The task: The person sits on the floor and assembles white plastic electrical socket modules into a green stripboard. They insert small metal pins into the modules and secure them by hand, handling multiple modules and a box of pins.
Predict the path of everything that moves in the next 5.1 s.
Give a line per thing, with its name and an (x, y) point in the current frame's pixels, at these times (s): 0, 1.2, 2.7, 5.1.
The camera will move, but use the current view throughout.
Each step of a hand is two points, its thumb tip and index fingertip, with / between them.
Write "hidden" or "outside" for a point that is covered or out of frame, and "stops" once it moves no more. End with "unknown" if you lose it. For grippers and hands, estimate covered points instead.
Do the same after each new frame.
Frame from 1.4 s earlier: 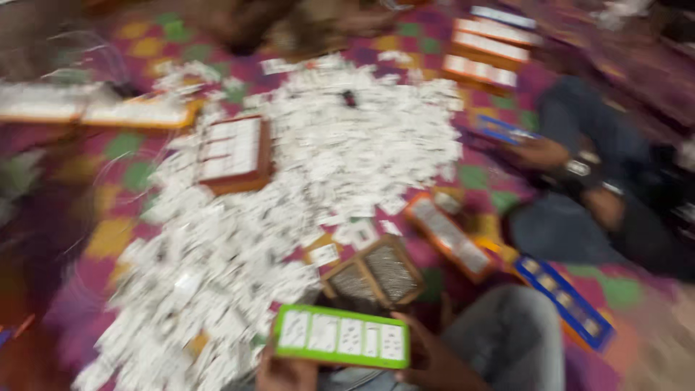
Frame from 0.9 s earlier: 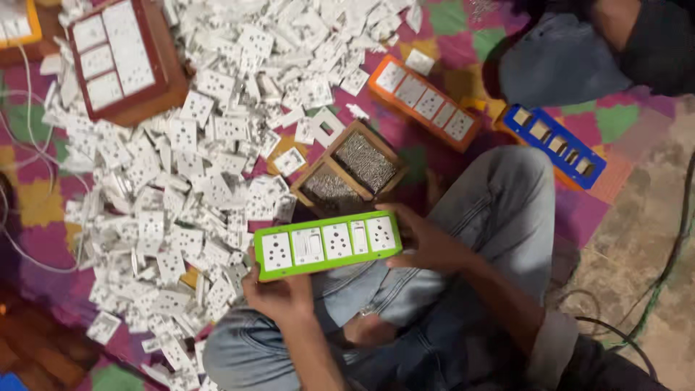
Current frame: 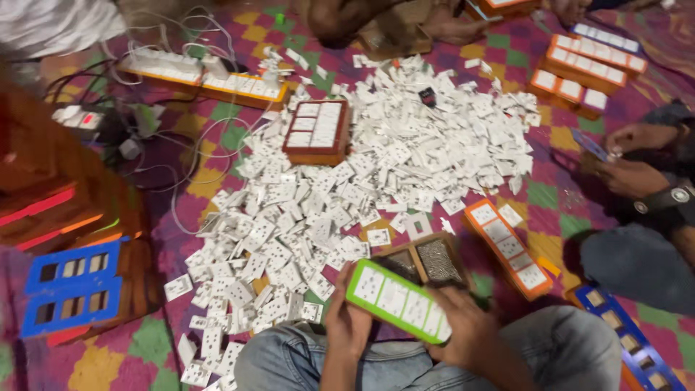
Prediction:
green stripboard with white sockets: (399, 302) (472, 239) (461, 257) (461, 257)
blue stripboard faceplate with cutouts: (630, 341) (630, 341) (630, 341) (285, 262)
left hand: (339, 285)/(353, 262) (380, 286)/(366, 279) (411, 306)/(409, 295) (275, 308)/(277, 284)
right hand: (426, 341)/(427, 283) (483, 280)/(503, 244) (610, 338)/(632, 318) (574, 298)/(588, 289)

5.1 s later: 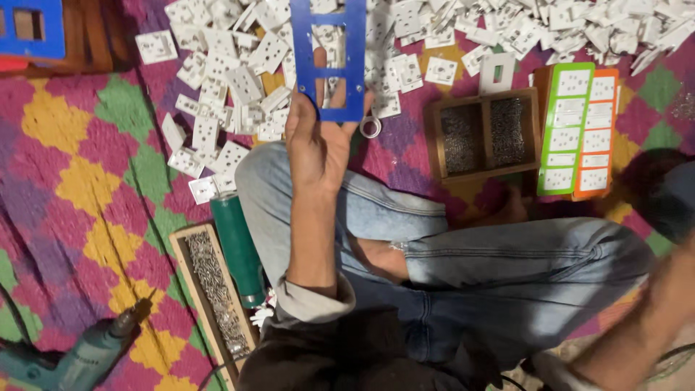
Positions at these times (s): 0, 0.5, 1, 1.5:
blue stripboard faceplate with cutouts: (329, 33) outside (477, 79) (422, 46)
white socket module: hidden hidden (419, 128) (376, 95)
left hand: (307, 95)/(315, 61) (290, 88)/(286, 57) (400, 110)/(415, 91) (376, 93)/(374, 76)
right hand: (651, 230)/(679, 229) (378, 34)/(373, 1) (434, 120)/(417, 101) (475, 117)/(473, 111)

